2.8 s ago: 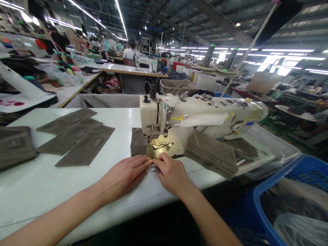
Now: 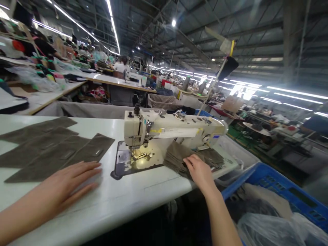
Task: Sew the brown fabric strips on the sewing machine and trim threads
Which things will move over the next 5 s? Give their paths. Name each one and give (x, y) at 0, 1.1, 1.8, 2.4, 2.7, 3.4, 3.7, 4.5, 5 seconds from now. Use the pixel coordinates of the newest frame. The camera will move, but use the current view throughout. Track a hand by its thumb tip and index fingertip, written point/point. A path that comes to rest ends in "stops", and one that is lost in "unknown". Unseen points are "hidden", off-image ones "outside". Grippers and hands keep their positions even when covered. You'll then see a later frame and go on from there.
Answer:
small thread snips: hidden hidden (164, 191) (142, 213) (137, 214) (135, 212) (135, 210) (135, 213) (133, 199)
brown fabric strip: (183, 156) (136, 210) (127, 194) (121, 187) (121, 186) (121, 184) (121, 184) (121, 175) (122, 166)
left hand: (97, 186)/(106, 174) (151, 191)/(149, 194) (123, 163)/(123, 168) (129, 157)/(126, 159) (129, 156)/(126, 159) (129, 154)/(126, 158) (129, 153)/(126, 154) (123, 209)/(131, 204) (124, 197)/(132, 191)
right hand: (185, 160)/(184, 163) (166, 172)/(163, 174) (152, 196)/(156, 201) (142, 210)/(132, 209) (141, 211)/(132, 209) (141, 212)/(132, 210) (140, 210)/(132, 208) (143, 213)/(129, 204) (141, 199)/(129, 192)

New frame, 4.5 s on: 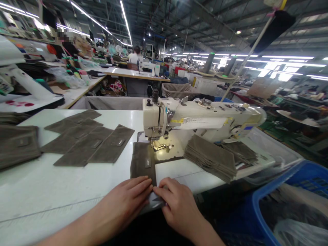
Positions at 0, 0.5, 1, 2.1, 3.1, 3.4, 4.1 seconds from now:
small thread snips: (158, 201) (156, 187) (155, 173) (153, 158) hidden hidden hidden
brown fabric strip: (143, 164) (142, 155) (142, 146) (140, 133) (139, 131) (136, 136) (133, 146)
left hand: (147, 198)/(154, 193) (147, 186)/(154, 181) (147, 174)/(153, 169) (148, 152)/(152, 149) (148, 150)/(151, 145) (141, 157)/(146, 148) (134, 141)/(130, 138)
right hand: (166, 202)/(153, 192) (163, 189)/(152, 181) (161, 173)/(151, 167) (157, 155)/(152, 153) (160, 161)/(154, 156) (164, 158)/(159, 154) (163, 161)/(158, 158)

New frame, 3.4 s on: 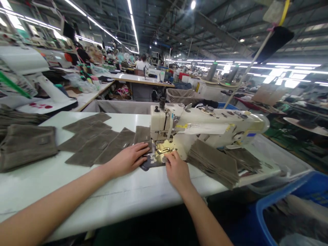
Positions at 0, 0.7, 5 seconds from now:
stack of brown fabric strips: (29, 146) (29, 146) (42, 153)
brown fabric strip: (142, 138) (139, 148) hidden
left hand: (147, 158)/(151, 150) (141, 143)/(136, 140) (16, 143)/(2, 141)

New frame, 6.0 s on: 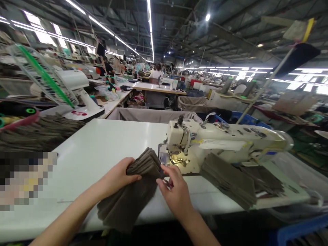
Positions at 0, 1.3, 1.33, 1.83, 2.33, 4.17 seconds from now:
small thread snips: (168, 184) (173, 196) (173, 196) (173, 201) (176, 198) (146, 213)
stack of brown fabric strips: (132, 189) (142, 185) (142, 185) (141, 185) (139, 187) (97, 216)
left hand: (140, 177)/(136, 169) (139, 187)/(137, 178) (139, 188)/(137, 178) (135, 188)/(135, 178) (130, 193)/(132, 181) (115, 191)/(115, 186)
right hand: (161, 180)/(160, 167) (163, 187)/(164, 178) (163, 188)/(164, 176) (160, 195)/(160, 189) (161, 193)/(166, 175) (132, 210)/(129, 191)

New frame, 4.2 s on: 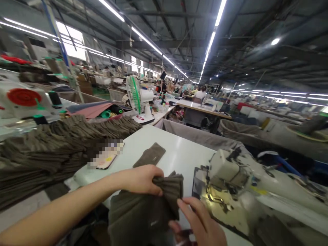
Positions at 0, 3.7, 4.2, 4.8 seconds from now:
small thread snips: (186, 238) outside hidden hidden
brown fabric strip: hidden (301, 245) outside outside
right hand: (171, 224)/(173, 202) outside outside outside

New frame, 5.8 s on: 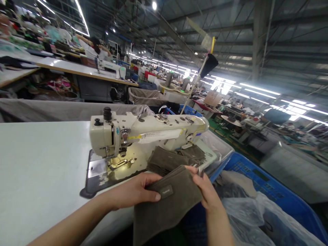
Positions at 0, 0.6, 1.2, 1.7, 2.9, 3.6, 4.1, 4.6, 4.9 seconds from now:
small thread snips: (200, 173) (193, 159) hidden hidden (149, 213) (125, 236) (117, 237) (115, 241) (114, 241)
brown fabric strip: (167, 204) (172, 158) (168, 159) (169, 160) (97, 220) (95, 215) (94, 207) stops
left hand: (164, 199)/(169, 192) (156, 160)/(154, 151) (127, 209)/(135, 194) (127, 203)/(133, 184) (99, 175)/(96, 176) (102, 172)/(101, 176) (104, 167)/(101, 172) stops
right hand: (194, 172)/(184, 169) (186, 156)/(188, 157) (171, 151)/(170, 152) (178, 155)/(176, 154) (126, 222)/(126, 220) (123, 230)/(113, 233) (120, 231)/(110, 232) stops

